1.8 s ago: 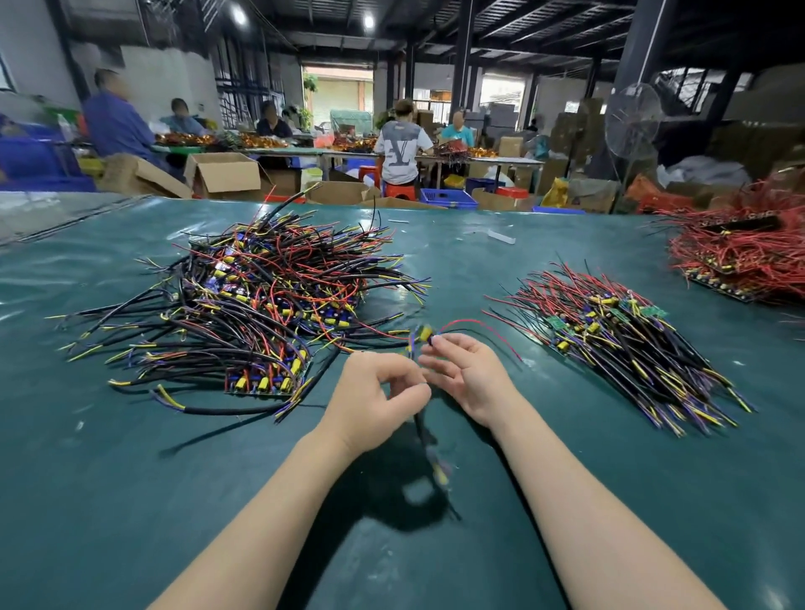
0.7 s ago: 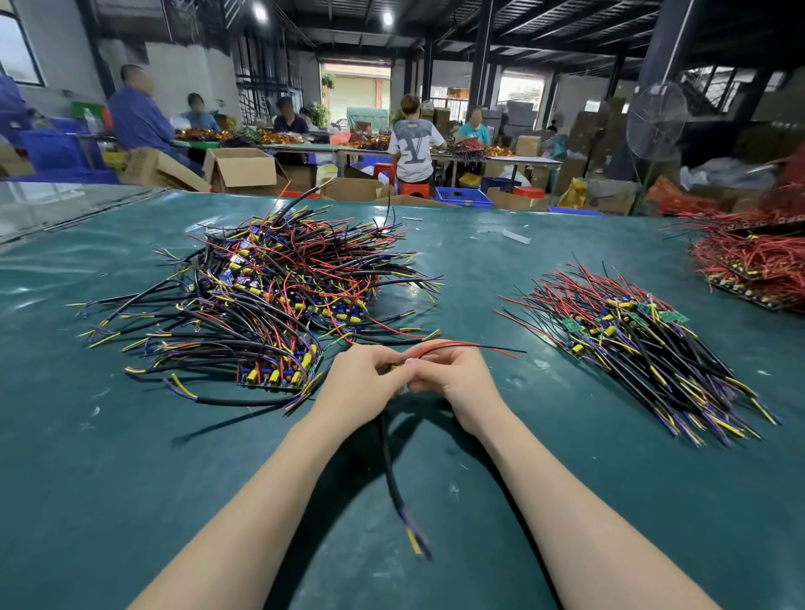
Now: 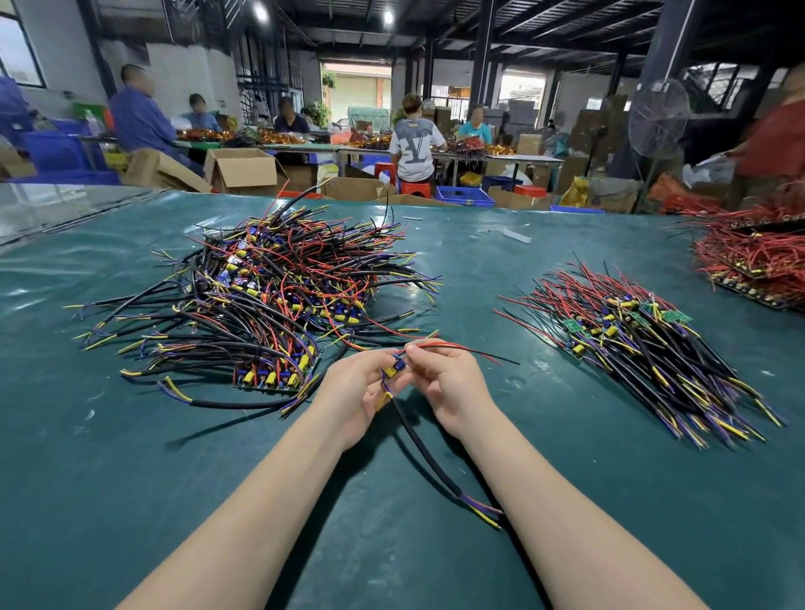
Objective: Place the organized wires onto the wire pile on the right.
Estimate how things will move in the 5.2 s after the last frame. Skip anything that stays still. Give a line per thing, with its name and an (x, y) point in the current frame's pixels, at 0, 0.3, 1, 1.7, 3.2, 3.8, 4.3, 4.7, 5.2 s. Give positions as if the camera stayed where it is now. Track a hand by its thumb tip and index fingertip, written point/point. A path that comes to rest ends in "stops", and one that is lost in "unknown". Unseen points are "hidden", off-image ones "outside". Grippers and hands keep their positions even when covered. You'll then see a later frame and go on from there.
small circuit board with red and black wires: (395, 369) (383, 377) (380, 367) (406, 378) (407, 404) (394, 371) (373, 349) (354, 339) (360, 342)
left hand: (392, 361)/(403, 357) (400, 354)/(396, 359) (392, 345)/(406, 353) (411, 367)/(414, 361) (424, 390)/(437, 403) (401, 356)/(415, 358) (364, 326)/(365, 329) (342, 321)/(338, 325) (378, 353)/(374, 332)
right hand: (401, 351)/(404, 351) (399, 350)/(392, 356) (395, 342)/(388, 346) (417, 349)/(418, 340) (471, 328)/(478, 325) (475, 316)/(448, 344) (373, 392)/(370, 380) (373, 379)/(368, 361) (386, 376)/(390, 379)

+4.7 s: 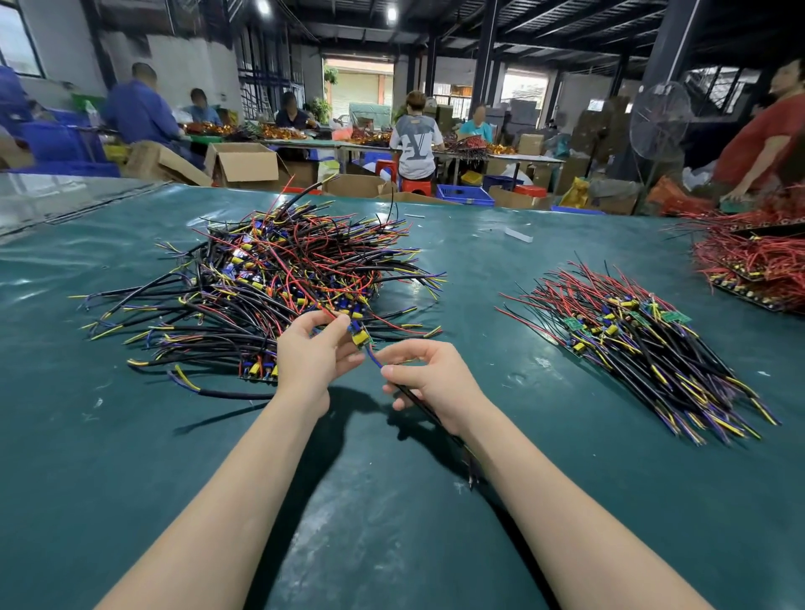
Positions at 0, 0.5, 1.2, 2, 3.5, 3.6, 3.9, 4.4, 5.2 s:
small circuit board with red and black wires: (358, 333) (364, 336) (357, 334) (358, 342) (371, 340) (375, 333) (378, 327) (354, 318) (299, 313)
left hand: (347, 315)/(343, 319) (382, 348)/(378, 327) (378, 332)/(367, 328) (378, 329)/(364, 344) (366, 328)/(373, 341) (373, 338)/(377, 335) (379, 327)/(376, 331) (354, 313)/(346, 310) (297, 311)/(287, 310)
right hand: (376, 373)/(372, 354) (389, 370)/(394, 373) (374, 365)/(378, 375) (386, 363)/(391, 382) (387, 361)/(384, 379) (389, 359)/(388, 373) (383, 355)/(387, 361) (361, 355)/(361, 368) (345, 389)/(368, 414)

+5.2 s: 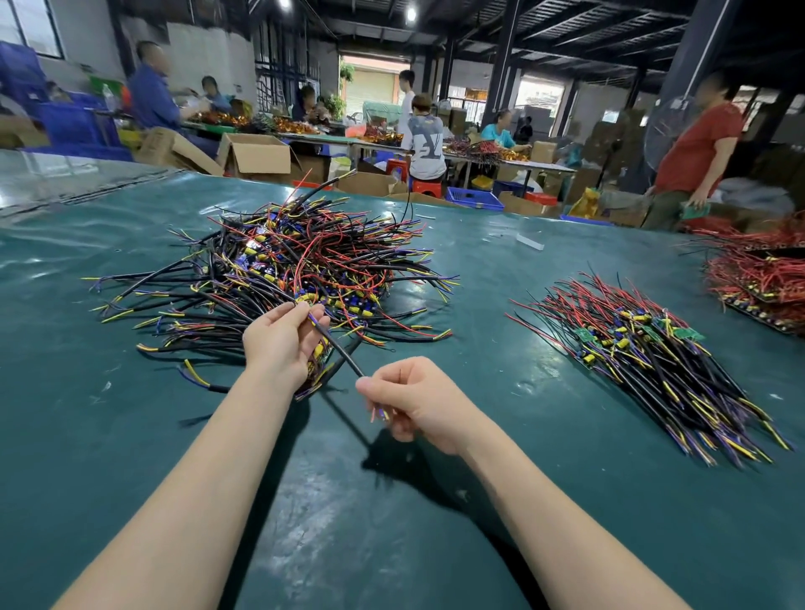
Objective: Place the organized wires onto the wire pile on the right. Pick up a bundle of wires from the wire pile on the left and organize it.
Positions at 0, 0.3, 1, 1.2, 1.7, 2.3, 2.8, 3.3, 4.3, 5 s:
small circuit board with red and black wires: (308, 308) (289, 308) (292, 307) (297, 308) (350, 308) (425, 378) (458, 415) (380, 322) (584, 282) hidden
bundle of wired circuit boards: (239, 343) (239, 343) (239, 343) (239, 343) (239, 343) (239, 343) (239, 343) (239, 343) (239, 343) (269, 335)
left hand: (305, 306)/(295, 305) (286, 302)/(268, 305) (290, 294)/(286, 297) (294, 294)/(288, 297) (350, 306)/(365, 313) (415, 389)/(420, 395) (440, 430)/(442, 430) (387, 330)/(384, 331) (403, 340)/(404, 343) (341, 348)/(358, 313)
right hand: (352, 388)/(375, 414) (346, 410)/(354, 422) (310, 398)/(338, 432) (299, 413)/(330, 442) (402, 326)/(386, 358) (431, 343)/(432, 348) (497, 335)/(500, 347) (434, 328)/(436, 342) (599, 316)/(602, 318) (457, 365)/(441, 361)

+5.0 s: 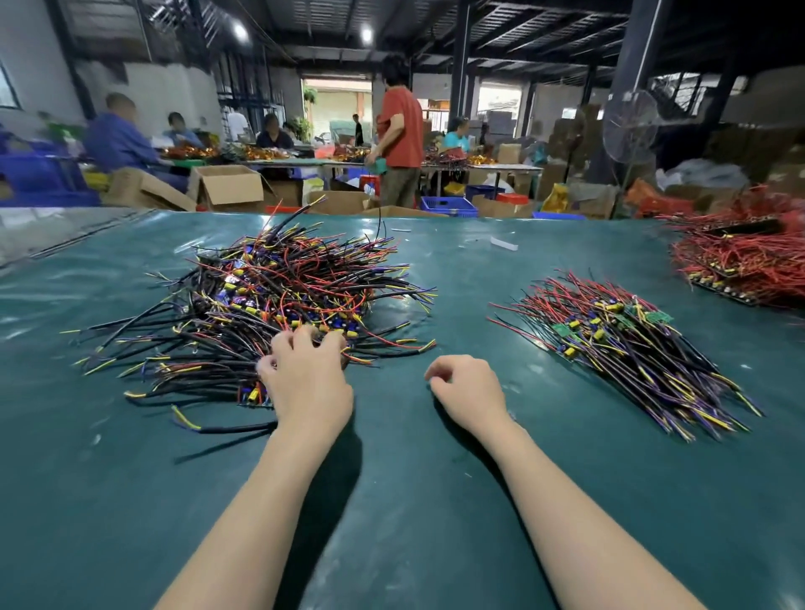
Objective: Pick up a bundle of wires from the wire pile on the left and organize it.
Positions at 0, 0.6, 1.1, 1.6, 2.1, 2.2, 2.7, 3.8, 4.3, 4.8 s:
bundle of wired circuit boards: (245, 375) (246, 370) (312, 383) (343, 382) (371, 372) (375, 379) (372, 401) (371, 354) (370, 356) (284, 375)
left hand: (322, 375)/(336, 338) (315, 380)/(256, 346) (315, 360)/(317, 352) (365, 363)/(380, 360) (357, 346)/(325, 308) (365, 350)/(339, 321) (369, 356)/(363, 335) unknown
right hand: (438, 377)/(423, 376) (379, 397)/(369, 386) (371, 376)/(374, 365) (381, 356)/(376, 353) (412, 340)/(399, 329) (416, 342)/(405, 332) (403, 356)/(398, 373) (442, 321)/(417, 360) (429, 347)/(436, 355) (463, 333)/(444, 354)

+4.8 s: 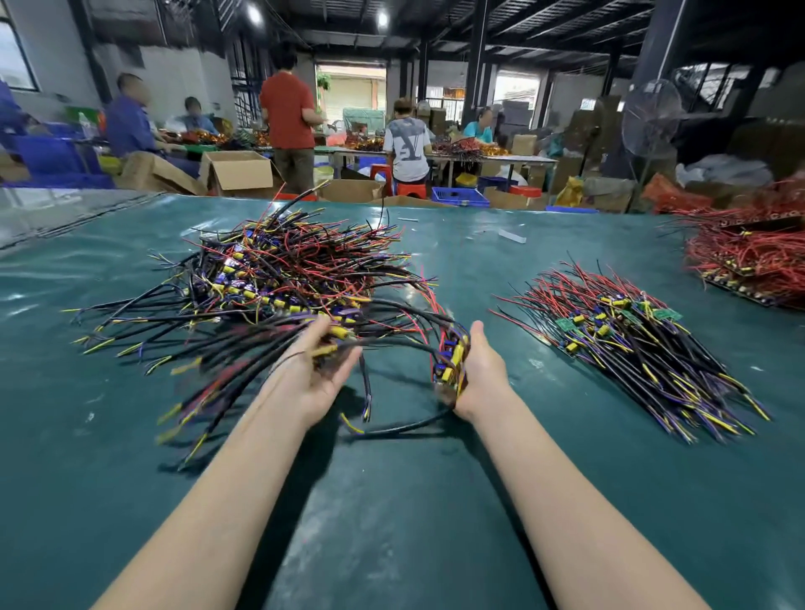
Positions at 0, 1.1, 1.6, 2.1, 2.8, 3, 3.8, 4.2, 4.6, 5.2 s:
bundle of wired circuit boards: (277, 352) (265, 377) stops
narrow strip of wired circuit boards: (448, 358) (362, 327) (376, 340) (378, 359) stops
small circuit board with red and black wires: hidden hidden (460, 329) (438, 307) (386, 337) (379, 340) (399, 353) (389, 358) (385, 381) (385, 380)
left hand: (326, 319)/(339, 330) (391, 332)/(386, 326) (370, 324)/(357, 335) (359, 307)/(382, 332) (388, 348)/(394, 333) (383, 354)/(383, 329) (400, 356)/(402, 351) (390, 359)/(392, 352) (397, 369)/(405, 368) (398, 359)/(397, 371)
right hand: (466, 316)/(445, 337) (397, 320)/(386, 327) (459, 325)/(455, 329) (431, 316)/(430, 292) (389, 338)/(385, 333) (377, 350)/(381, 332) (399, 333)/(398, 340) (395, 332)/(386, 338) (397, 349)/(395, 341) (402, 340)/(410, 335)

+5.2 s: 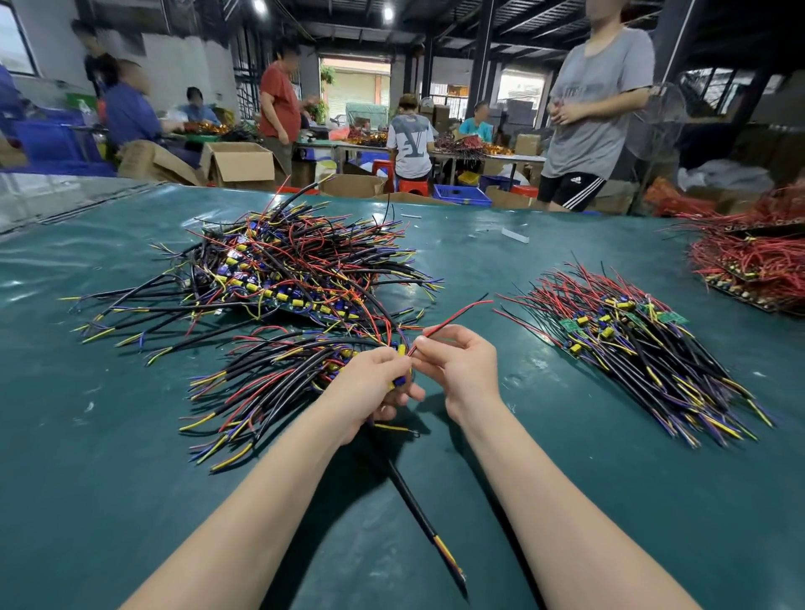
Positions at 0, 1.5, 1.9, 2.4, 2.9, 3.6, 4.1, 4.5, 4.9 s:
small circuit board with red and black wires: (396, 381) (407, 390) (403, 362) (415, 377) (420, 390) (402, 361) (413, 380) (412, 381) (384, 335)
left hand: (410, 361)/(409, 373) (430, 370)/(433, 384) (405, 357)/(418, 348) (420, 372)/(429, 372) (426, 387)/(433, 390) (406, 354)/(416, 351) (416, 375)/(422, 378) (417, 379)/(427, 372) (377, 320)/(369, 318)
right hand: (413, 341)/(422, 337) (511, 322)/(499, 329) (397, 340)/(396, 342) (443, 331)/(448, 330) (493, 319)/(495, 325) (408, 340)/(402, 339) (424, 344)/(428, 344) (519, 321)/(515, 325) (398, 336)/(383, 362)

